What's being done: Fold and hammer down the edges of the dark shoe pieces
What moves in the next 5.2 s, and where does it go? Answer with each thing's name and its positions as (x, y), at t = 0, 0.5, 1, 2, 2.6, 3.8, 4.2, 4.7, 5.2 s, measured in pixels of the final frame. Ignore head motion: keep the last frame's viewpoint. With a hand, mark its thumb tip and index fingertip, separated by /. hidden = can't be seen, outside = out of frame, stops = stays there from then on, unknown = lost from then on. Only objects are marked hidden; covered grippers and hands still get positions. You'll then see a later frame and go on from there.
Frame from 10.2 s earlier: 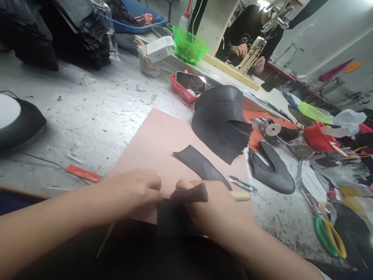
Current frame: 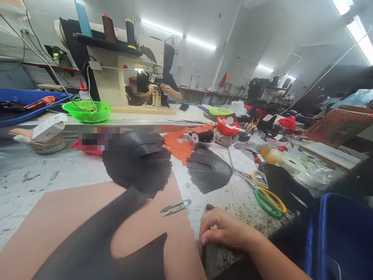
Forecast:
wooden-handled hammer: (211, 243) (211, 243) (211, 243) (211, 243) (191, 257) (168, 244) (157, 261) (142, 266) outside
dark U-shaped shoe piece: (87, 247) outside outside outside outside outside outside outside outside
right hand: (194, 226)/(199, 236) (165, 263)/(160, 268) outside (203, 253)/(187, 233) (194, 245)/(187, 248) (171, 246)/(172, 254) (164, 254)/(163, 261) (155, 259)/(152, 265) (143, 268)/(140, 277)

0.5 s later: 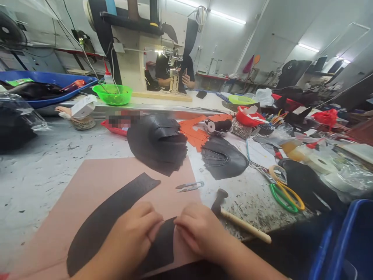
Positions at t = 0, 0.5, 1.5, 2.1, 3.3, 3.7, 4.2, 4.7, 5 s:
wooden-handled hammer: (236, 221) (236, 221) (236, 221) (207, 216) (188, 203) (179, 213) (167, 214) (147, 222) (133, 231)
dark U-shaped shoe piece: (92, 236) (106, 231) (101, 236) (104, 232) (103, 231) (101, 228) (94, 234) (93, 239) outside
thin black reinforcing tape: hidden (56, 261) (46, 269) (61, 261) (58, 264) (51, 266) (38, 274) outside outside
left hand: (155, 218)/(159, 225) (167, 216)/(165, 229) (162, 222)/(166, 225) (167, 222)/(177, 225) (159, 226)/(161, 237) (150, 229)/(156, 241) (137, 236)/(149, 245) (128, 244)/(142, 251) (120, 250)/(132, 259)
right hand: (179, 222)/(175, 226) (186, 240)/(177, 241) (212, 222)/(199, 205) (205, 215)/(198, 216) (184, 212)/(184, 218) (178, 217)/(177, 221) (170, 218)/(168, 222) (161, 223)/(159, 229) (155, 227)/(152, 233)

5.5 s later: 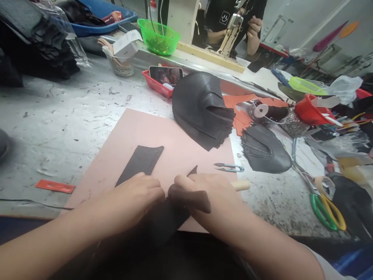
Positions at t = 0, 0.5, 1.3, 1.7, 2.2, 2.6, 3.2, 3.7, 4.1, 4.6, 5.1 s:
wooden-handled hammer: (198, 198) (188, 188) (204, 172) (197, 182) (187, 189) (188, 191) (214, 189) (210, 188) (193, 189) (182, 207) (168, 211)
dark U-shaped shoe piece: (152, 231) (144, 231) (178, 220) (173, 219) (169, 219) (169, 216) (197, 163) (195, 163) (194, 165) (195, 169) (193, 171)
thin black reinforcing tape: (47, 205) (7, 204) (73, 197) (65, 196) (46, 204) (12, 195) (82, 194) (70, 197) (57, 199) (44, 200) (22, 221)
left hand: (149, 199)/(159, 209) (140, 196)/(152, 208) (162, 190)/(165, 199) (161, 195)/(163, 203) (149, 199)/(159, 207) (135, 199)/(144, 204) (170, 194)/(170, 203) (159, 202)/(163, 209) (147, 207)/(154, 214) (138, 212)/(145, 220) (130, 214)/(139, 222)
right hand: (187, 192)/(184, 196) (180, 191)/(175, 196) (193, 177)/(185, 176) (189, 184)/(184, 187) (183, 190)/(175, 193) (176, 190)/(172, 194) (202, 181)/(196, 182) (192, 186)/(187, 188) (185, 192)/(180, 194) (175, 201)/(171, 204) (163, 204)/(160, 208)

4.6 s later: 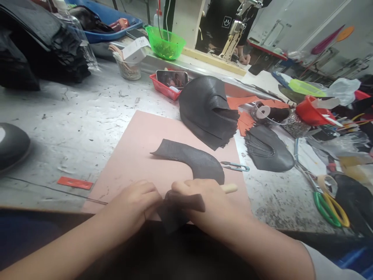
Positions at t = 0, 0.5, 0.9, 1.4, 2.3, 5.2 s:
wooden-handled hammer: (195, 200) (182, 204) (178, 199) (170, 204) (309, 203) (309, 203)
small thread snips: (235, 166) (235, 166) (235, 166) (235, 166) (224, 159) (200, 122)
dark U-shaped shoe piece: (204, 166) (203, 167) (201, 168) (201, 168) (206, 174) hidden
thin black reinforcing tape: (70, 193) (52, 211) (52, 197) (48, 199) (55, 207) hidden
left hand: (152, 206)/(159, 213) (145, 208)/(154, 216) (139, 208)/(149, 219) (141, 207)/(131, 214) (144, 206)/(146, 216) unknown
right hand: (188, 195)/(183, 198) (176, 198)/(174, 202) (169, 204)/(167, 205) (159, 203)/(159, 205) (233, 163)/(224, 159) (202, 127)/(202, 118)

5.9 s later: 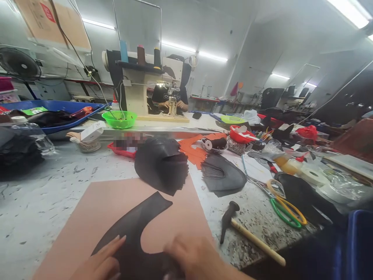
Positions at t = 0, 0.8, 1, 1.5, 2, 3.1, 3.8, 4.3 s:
wooden-handled hammer: (247, 235) (247, 235) (247, 235) (247, 235) (247, 235) (216, 241) (211, 255) (207, 248)
small thread snips: (175, 191) (197, 207) stops
dark U-shaped shoe piece: (125, 241) (119, 264) (119, 268) (119, 262) (116, 264) (119, 262) (120, 258) (115, 260)
right hand: (166, 279)/(166, 256) (217, 277)/(207, 278) outside outside/(196, 269) (224, 254)/(209, 235) (205, 246)/(207, 251) (198, 254)/(197, 258) (193, 252)/(191, 257)

